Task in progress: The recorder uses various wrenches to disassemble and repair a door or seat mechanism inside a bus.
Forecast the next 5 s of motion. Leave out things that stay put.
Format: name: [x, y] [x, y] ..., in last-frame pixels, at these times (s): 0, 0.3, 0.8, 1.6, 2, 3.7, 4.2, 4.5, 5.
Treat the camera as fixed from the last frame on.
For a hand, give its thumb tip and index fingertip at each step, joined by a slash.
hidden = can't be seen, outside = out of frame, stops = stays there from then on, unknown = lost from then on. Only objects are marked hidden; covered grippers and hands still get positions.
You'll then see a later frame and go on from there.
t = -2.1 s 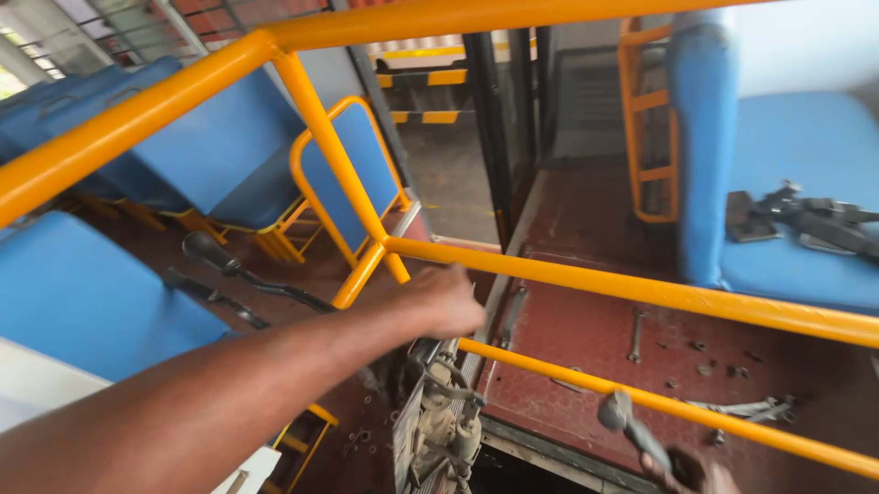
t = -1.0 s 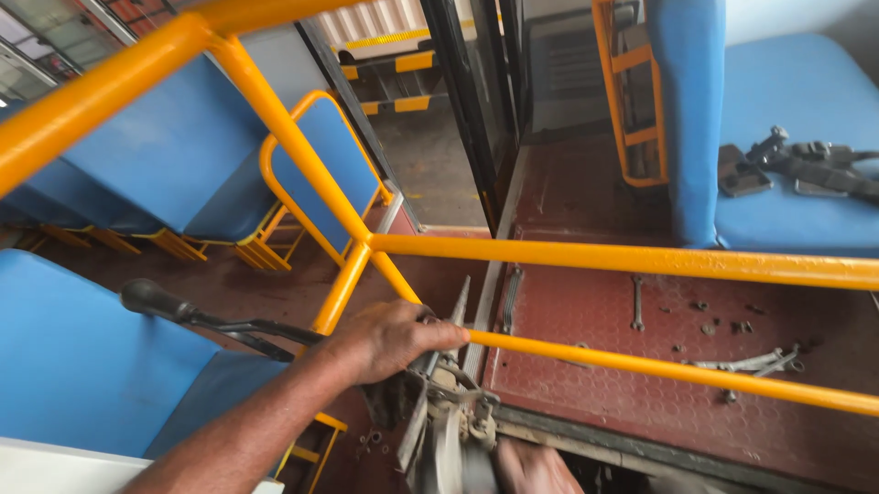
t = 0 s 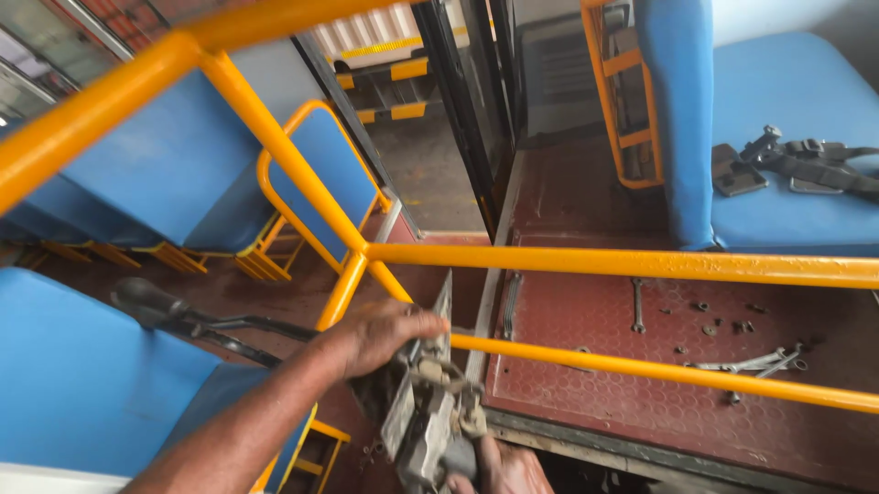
hammer with black handle: [450, 446] [450, 443] [454, 458] [655, 434] [691, 375] stops
gear lever assembly with metal mounting plate: [409, 373] [409, 369] [405, 369] [402, 398] [403, 383] [423, 355] [423, 366] [419, 372] [410, 381]
left hand: [438, 323]/[434, 335] [439, 318]/[430, 331] [434, 326]/[428, 324] [438, 350]/[422, 362] [438, 342]/[422, 355] [431, 345]/[422, 346] [432, 357]/[429, 348] [457, 346]/[430, 343] [447, 332]/[443, 343]
right hand: [460, 473]/[474, 432] [457, 484]/[476, 424] [480, 471]/[489, 442] [671, 460]/[662, 453] [628, 425]/[630, 428] unknown

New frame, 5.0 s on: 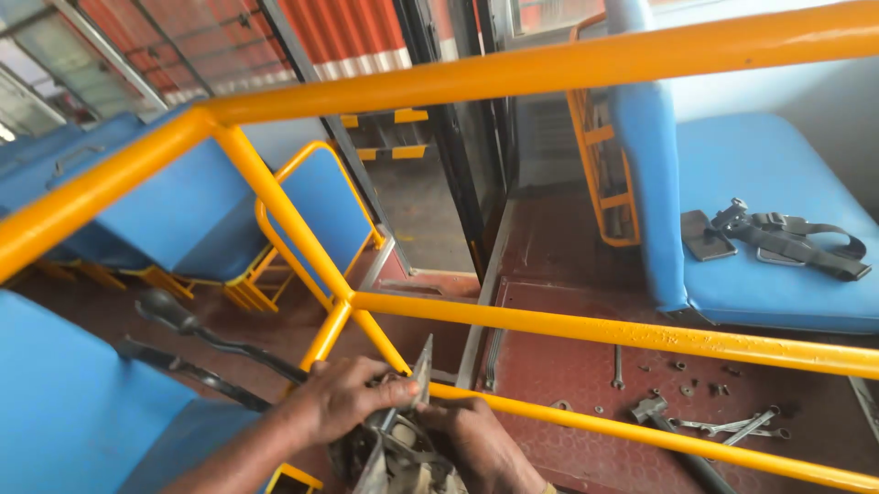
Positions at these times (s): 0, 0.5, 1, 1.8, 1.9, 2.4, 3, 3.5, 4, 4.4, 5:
gear lever assembly with metal mounting plate: [378, 432] [394, 430] [397, 424] [406, 437] [405, 440] [410, 444] [407, 452] [409, 454] [410, 454] [410, 458] [411, 447]
left hand: [413, 389]/[412, 396] [425, 398]/[407, 411] [366, 389]/[355, 392] [377, 388]/[344, 406] [378, 388]/[346, 407] [383, 386]/[350, 407] [382, 390]/[350, 407] [380, 394]/[352, 411] [383, 394]/[350, 414] [386, 396]/[353, 414] [387, 393]/[357, 410]
right hand: [420, 411]/[413, 417] [434, 412]/[433, 413] [431, 415]/[431, 432] [443, 430]/[445, 434] [445, 427]/[446, 433] [449, 427]/[450, 438] [448, 439]/[447, 438] [451, 442]/[450, 443] [459, 439]/[460, 434] [498, 408]/[494, 406] outside/[453, 483]

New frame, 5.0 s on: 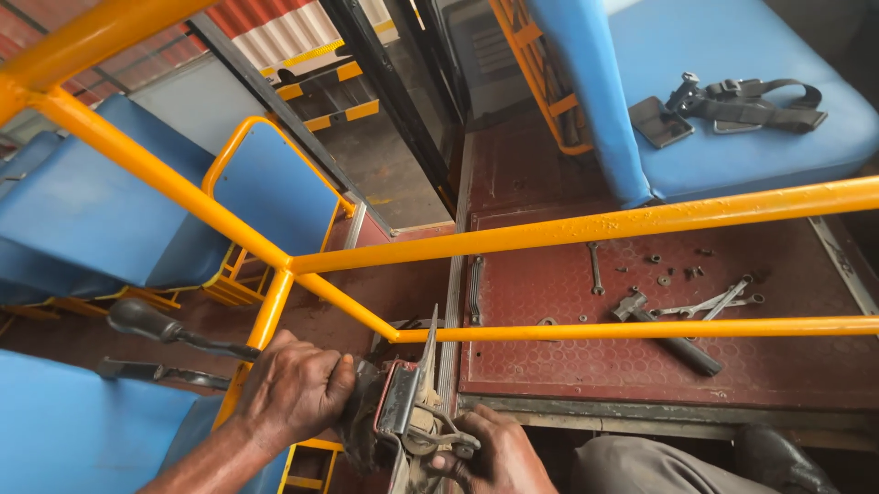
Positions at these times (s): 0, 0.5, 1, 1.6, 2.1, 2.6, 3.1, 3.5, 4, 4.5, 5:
gear lever assembly with metal mounting plate: [396, 402] [479, 449] [595, 467] [567, 450] [577, 450] [614, 409] [631, 371] [615, 376] [590, 385] [598, 374] [587, 416]
left hand: [352, 357]/[326, 381] [412, 380]/[380, 408] [507, 443]/[461, 428] [496, 459]/[455, 413] [522, 451]/[487, 399] [561, 407]/[525, 386] [576, 386]/[537, 384] [559, 374]/[515, 366] [517, 373]/[494, 364] [449, 381]/[430, 368] [425, 434]/[421, 413]
right hand: [439, 465]/[451, 424] [495, 321]/[495, 300] [608, 330]/[604, 361] [602, 329]/[606, 368] [603, 315]/[603, 350] [641, 292]/[637, 321] [661, 270]/[656, 301] [660, 269]/[656, 297] [642, 277]/[643, 306] [636, 268]/[635, 296] [621, 300]/[620, 329]

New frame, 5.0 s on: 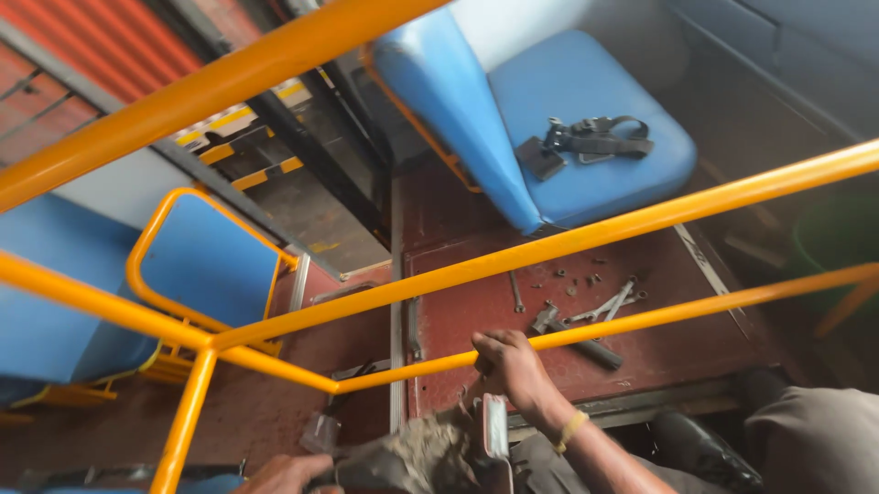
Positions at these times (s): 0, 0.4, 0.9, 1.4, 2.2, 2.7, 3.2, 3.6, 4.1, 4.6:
gear lever assembly with metal mounting plate: [470, 439] [456, 473] outside [482, 482] [467, 474] [455, 461] [444, 444] [421, 420] [353, 396] [307, 411]
left hand: [336, 490]/[336, 472] outside/[347, 478] outside outside outside/[422, 448] [406, 483]/[405, 452] outside/[424, 394] [433, 460]/[423, 351] [360, 431]/[363, 336] [317, 444]/[326, 347]
right hand: [477, 336]/[481, 360] [444, 399]/[458, 396] outside/[389, 450] [527, 474]/[517, 448] [550, 459]/[541, 462] [547, 395]/[561, 420] [510, 371]/[524, 387] [472, 334]/[488, 355] [400, 303]/[405, 334] [525, 412]/[531, 414]

